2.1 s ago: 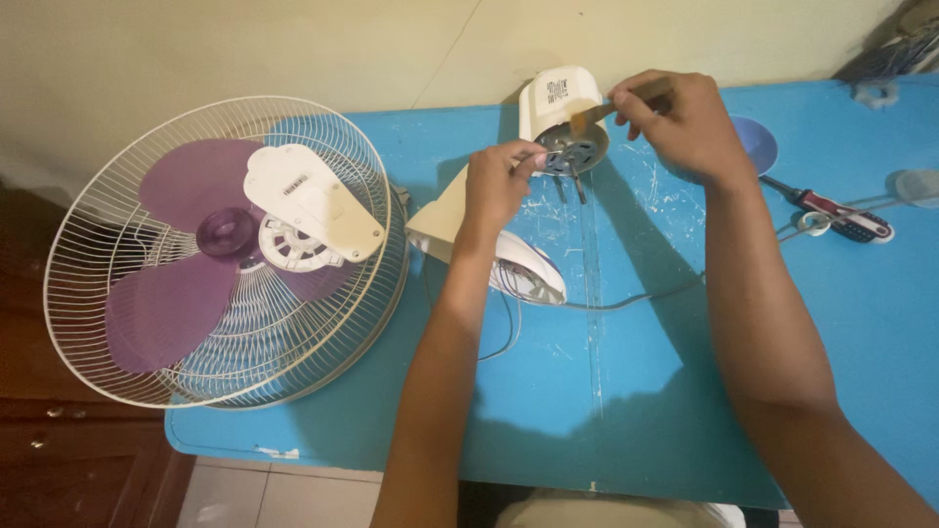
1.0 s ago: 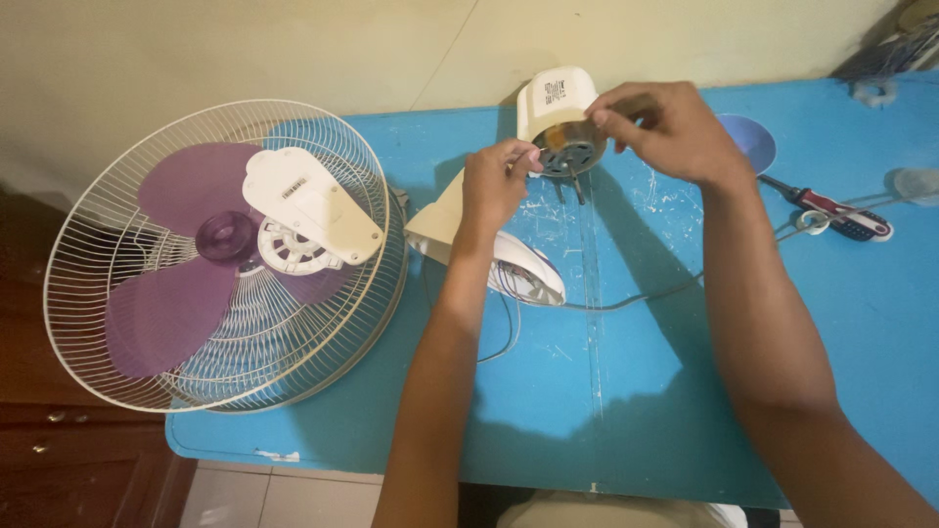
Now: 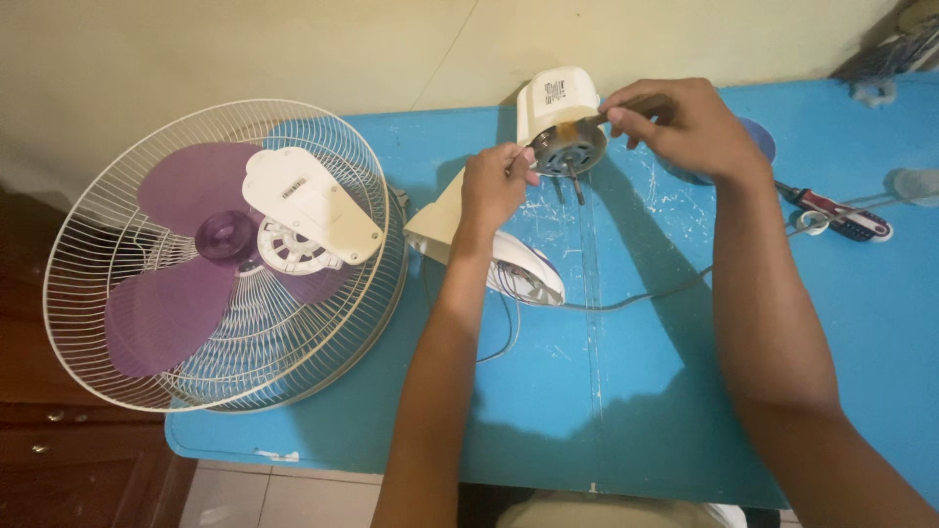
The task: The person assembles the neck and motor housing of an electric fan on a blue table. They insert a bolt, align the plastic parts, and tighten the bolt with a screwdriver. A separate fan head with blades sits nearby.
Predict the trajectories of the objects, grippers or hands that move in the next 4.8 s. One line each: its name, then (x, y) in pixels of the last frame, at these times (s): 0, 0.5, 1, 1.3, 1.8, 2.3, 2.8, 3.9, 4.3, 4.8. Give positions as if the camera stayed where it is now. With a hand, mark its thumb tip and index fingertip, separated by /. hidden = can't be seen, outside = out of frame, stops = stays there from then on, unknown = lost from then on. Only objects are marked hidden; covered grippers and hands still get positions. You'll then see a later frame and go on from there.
small wooden-handled brush: (605, 119) (616, 105) (590, 211) (605, 227) stops
white fan motor housing: (559, 117) (559, 117) (559, 117) (559, 117) (559, 117) (559, 117) (555, 118) (533, 132) (542, 128) (534, 130)
white and purple fan neck and base: (483, 248) (483, 248) (483, 248) (483, 248) (483, 248) (483, 248) (481, 251) (551, 296) stops
small metal torsion spring: (555, 150) (556, 152) (555, 150) (550, 149) (561, 157) (559, 164) (572, 160) hidden hidden (626, 184)
left hand: (530, 150)/(533, 158) (535, 155)/(536, 162) (533, 152)/(533, 161) (534, 154)/(534, 162) (539, 159)/(539, 162) (549, 161)/(549, 158) (502, 189)/(470, 159) (511, 203)/(499, 192) (543, 170)/(528, 103) (557, 160)/(562, 97)
right hand: (611, 118)/(607, 107) (618, 103)/(618, 96) (612, 201)/(594, 204) (613, 206)/(606, 205) (594, 174)/(587, 155) (564, 173)/(557, 150) (576, 156)/(576, 158) (641, 191)/(631, 190) (639, 191)/(630, 183) (547, 287)/(534, 241)

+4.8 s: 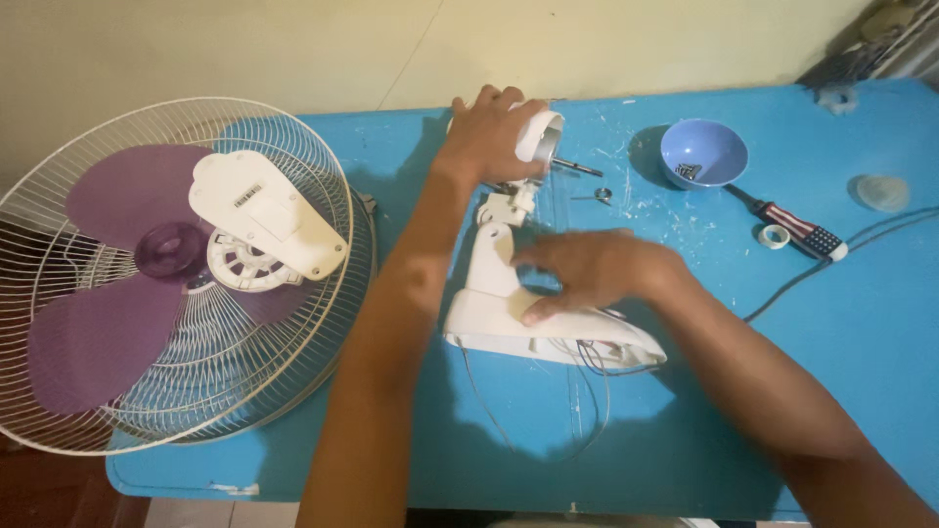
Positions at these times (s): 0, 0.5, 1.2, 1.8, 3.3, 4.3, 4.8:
white fan motor housing: (514, 142) (470, 170) (479, 212) (501, 192) (510, 249) (570, 223) (524, 228)
white and purple fan neck and base: (525, 315) (608, 301) (657, 300) (749, 243) (730, 328) (767, 293) (767, 293)
left hand: (538, 175)/(543, 109) (540, 179)/(476, 128) (518, 212)/(486, 148) (524, 232)/(477, 161) (518, 293)/(524, 253) (564, 203)/(581, 168) (560, 205)/(557, 188)
right hand: (528, 316)/(515, 264) (619, 287)/(608, 249) (585, 336)/(564, 257) (645, 265)/(634, 221) (640, 236)/(625, 214) (619, 212)/(613, 205) (607, 191)/(603, 173)

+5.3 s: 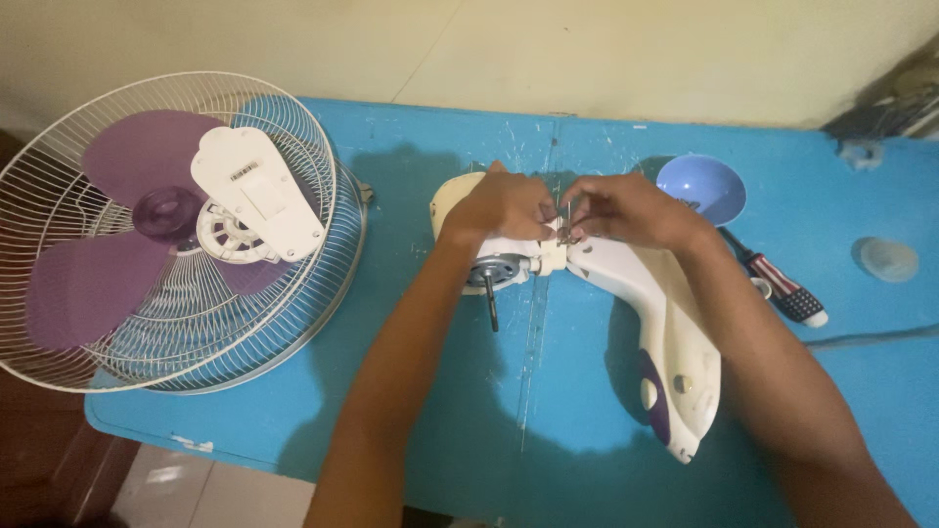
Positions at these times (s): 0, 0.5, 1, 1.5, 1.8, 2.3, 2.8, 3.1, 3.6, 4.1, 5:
small metal torsion spring: (568, 232) (551, 235) stops
right hand: (579, 229)/(564, 206) (555, 239)/(537, 205) (557, 238)/(535, 200) (553, 242)/(544, 223) (551, 253)/(543, 224) (553, 242)/(542, 227) (550, 239)/(548, 223) (559, 236)/(546, 221) stops

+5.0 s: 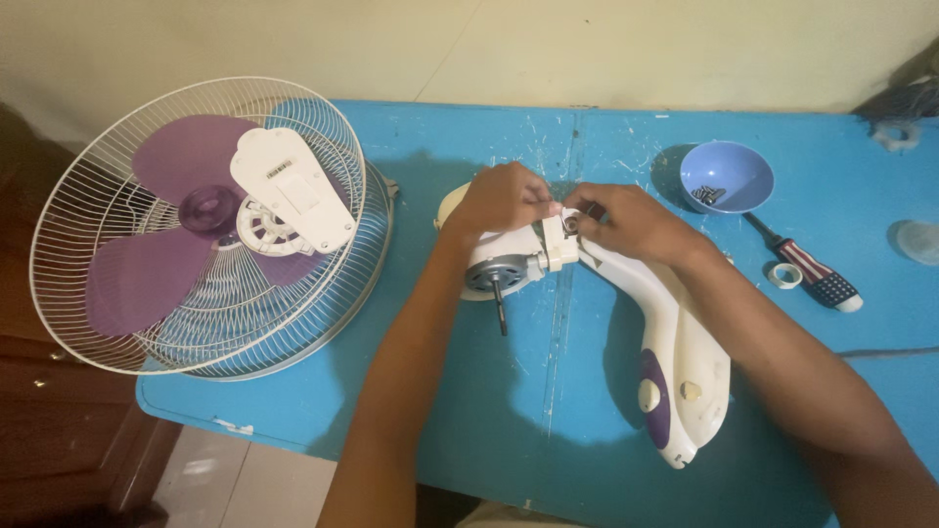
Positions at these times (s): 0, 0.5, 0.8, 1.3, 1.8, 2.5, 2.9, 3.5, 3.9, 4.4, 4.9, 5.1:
left hand: (558, 213)/(548, 207) (556, 207)/(545, 210) (556, 210)/(544, 208) (559, 215)/(548, 207) (564, 232)/(543, 218) (567, 228)/(542, 219) (557, 226)/(539, 218) stops
right hand: (577, 224)/(569, 211) (577, 221)/(567, 209) (576, 222)/(567, 211) (574, 224)/(564, 209) (572, 230)/(563, 210) (574, 227)/(560, 209) (565, 232)/(553, 204) stops

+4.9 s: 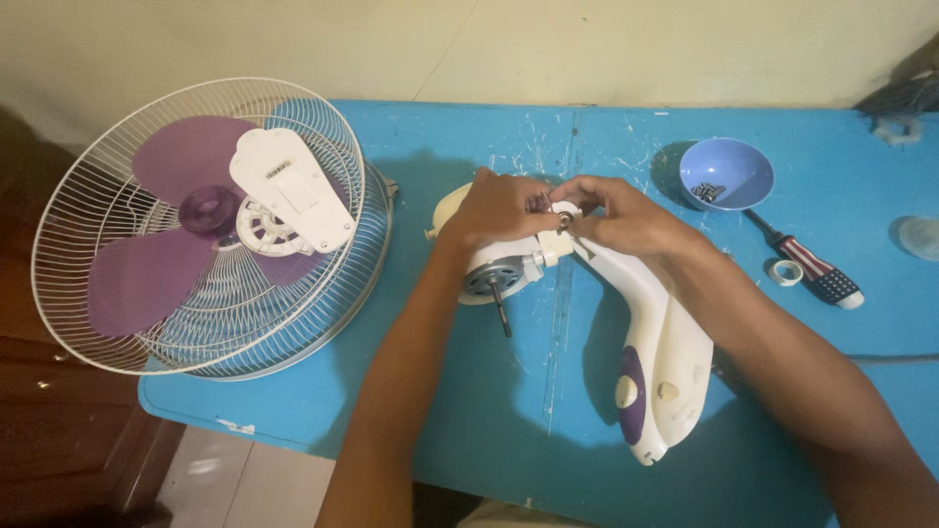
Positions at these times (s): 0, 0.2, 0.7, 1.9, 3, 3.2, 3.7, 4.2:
left hand: (562, 225)/(540, 219) (557, 226)/(538, 218) (557, 227)/(538, 217) (556, 212)/(539, 214) (554, 195)/(540, 215) (552, 196)/(542, 213) (549, 195)/(532, 217) (558, 210)/(542, 216)
right hand: (570, 227)/(549, 204) (566, 227)/(548, 204) (563, 225)/(549, 204) (563, 228)/(551, 203) (561, 232)/(548, 204) (561, 233)/(549, 204) (559, 232)/(549, 202) (599, 200)/(587, 170)

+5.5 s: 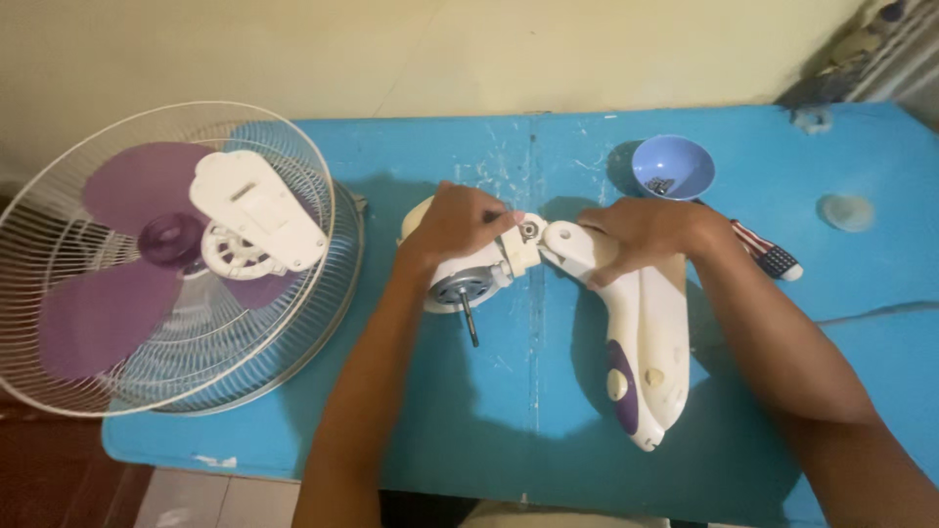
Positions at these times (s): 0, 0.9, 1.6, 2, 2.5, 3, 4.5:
white fan motor housing: (458, 254) (447, 257) (443, 257) (435, 260) stops
white and purple fan neck and base: (640, 304) (647, 295) (639, 289) (631, 292) (623, 291) (615, 293) (610, 295)
small metal torsion spring: (530, 229) (522, 245) (520, 244) (512, 256) hidden hidden hidden
left hand: (519, 219)/(499, 230) (511, 294)/(501, 249) (509, 296)/(503, 248) (494, 304)/(494, 259) (493, 306)/(492, 264) (487, 309)/(498, 265) (486, 310)/(501, 267)
right hand: (595, 292)/(580, 238) (594, 292)/(562, 249) (588, 284)/(549, 234) (577, 287)/(529, 238) (571, 288)/(526, 244) (561, 293)/(519, 243) (540, 292)/(514, 252)

